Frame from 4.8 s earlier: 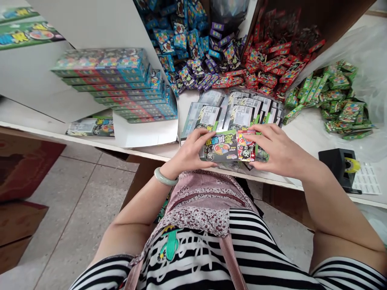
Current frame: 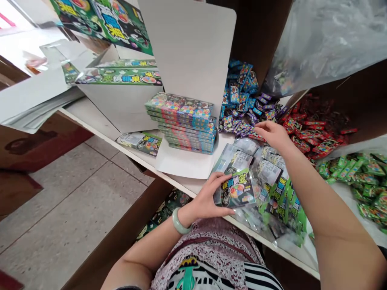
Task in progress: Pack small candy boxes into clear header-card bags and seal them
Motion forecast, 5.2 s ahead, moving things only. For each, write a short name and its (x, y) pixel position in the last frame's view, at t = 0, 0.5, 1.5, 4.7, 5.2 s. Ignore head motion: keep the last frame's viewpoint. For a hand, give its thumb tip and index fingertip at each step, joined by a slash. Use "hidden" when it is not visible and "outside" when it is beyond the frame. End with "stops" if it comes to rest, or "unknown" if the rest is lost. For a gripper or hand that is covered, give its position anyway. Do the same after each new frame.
clear bag with green and black header card: (238, 191) (231, 185) (259, 213) (237, 232) (243, 229)
small blue candy box: hidden (245, 102) (283, 219) hidden hidden
left hand: (234, 218)/(232, 176) (225, 210)/(225, 173) (243, 225)/(249, 192) (243, 209)/(242, 208) (240, 203)/(236, 198)
right hand: (253, 129)/(254, 128) (244, 104)/(247, 104) (288, 226)/(283, 203) unknown

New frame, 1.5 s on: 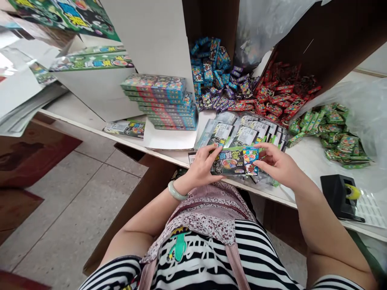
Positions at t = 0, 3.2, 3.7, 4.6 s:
clear bag with green and black header card: (233, 160) (218, 179) (224, 177) (226, 178)
left hand: (224, 175)/(223, 146) (220, 161)/(221, 161) (219, 158)/(215, 155) (226, 159)/(224, 159)

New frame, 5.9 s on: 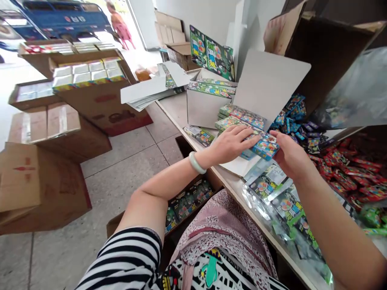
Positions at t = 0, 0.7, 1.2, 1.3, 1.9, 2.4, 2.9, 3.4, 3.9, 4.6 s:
clear bag with green and black header card: (251, 138) (245, 116) (247, 115) (246, 116) hidden hidden hidden hidden hidden hidden
stack of filled candy packs: (247, 130) (241, 126) (243, 126) (242, 127) (234, 146) (234, 152) (232, 152) (233, 155) (237, 159) (235, 159)
left hand: (249, 143)/(261, 139) (235, 102)/(232, 111) (235, 107)/(235, 115) (234, 107)/(234, 114) (212, 151)/(217, 132) (217, 144)/(222, 134) (219, 141)/(221, 132) (222, 141)/(226, 132) (233, 148)/(232, 148) (233, 150)/(233, 146)
right hand: (273, 134)/(270, 134) (254, 119)/(268, 113) (259, 120)/(255, 122) (259, 121)/(256, 123) (239, 164)/(261, 143) (242, 167)/(256, 151) (240, 164)/(248, 149) (252, 153)/(244, 149) (244, 135)/(243, 130) (232, 141)/(236, 140)

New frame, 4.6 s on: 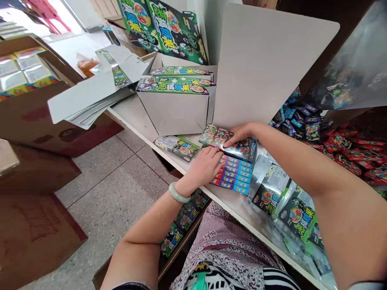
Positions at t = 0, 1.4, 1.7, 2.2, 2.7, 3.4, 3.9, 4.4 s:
stack of filled candy packs: (230, 173) (231, 174) (231, 175) (230, 174) (224, 169) (224, 169) (228, 171) (228, 170)
left hand: (225, 163)/(224, 156) (225, 163)/(225, 158) (224, 165)/(223, 157) (223, 162)/(223, 156) (205, 141)/(204, 137) (223, 146)/(222, 132) (224, 163)/(227, 149) (230, 180)/(232, 163)
right hand: (222, 149)/(226, 144) (230, 149)/(221, 134) (229, 152)/(222, 134) (237, 156)/(228, 137) (225, 154)/(219, 145) (236, 149)/(239, 137) (240, 156)/(237, 144) (238, 160)/(234, 149)

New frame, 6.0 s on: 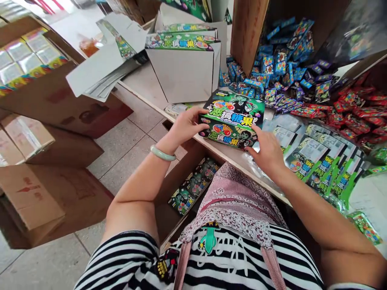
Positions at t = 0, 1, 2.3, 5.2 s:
green display box with white-lined lid: (233, 118) (235, 117) (234, 118) (237, 106)
left hand: (206, 128)/(207, 114) (208, 136)/(206, 124) (209, 131)/(205, 121) (240, 131)/(228, 108)
right hand: (248, 145)/(250, 126) (250, 149)/(247, 137) (249, 146)/(249, 134) outside

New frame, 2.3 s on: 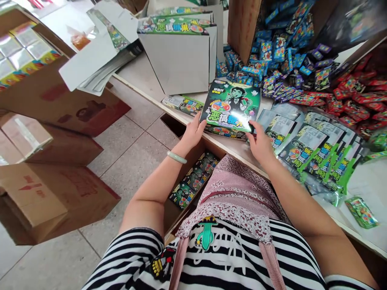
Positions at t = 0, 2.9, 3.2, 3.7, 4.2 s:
green display box with white-lined lid: (232, 108) (237, 94) (233, 99) stops
left hand: (205, 121)/(202, 112) (236, 116)/(224, 91) (224, 118)/(219, 96) (226, 120)/(232, 91) (234, 121)/(234, 88)
right hand: (246, 135)/(247, 122) outside (261, 104)/(260, 81) (232, 105)/(246, 99) (233, 106)/(240, 108)

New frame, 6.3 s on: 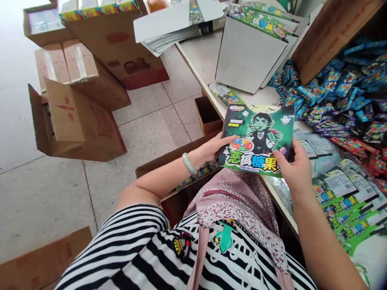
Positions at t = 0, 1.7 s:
right hand: (272, 150)/(281, 133) (226, 134)/(224, 114)

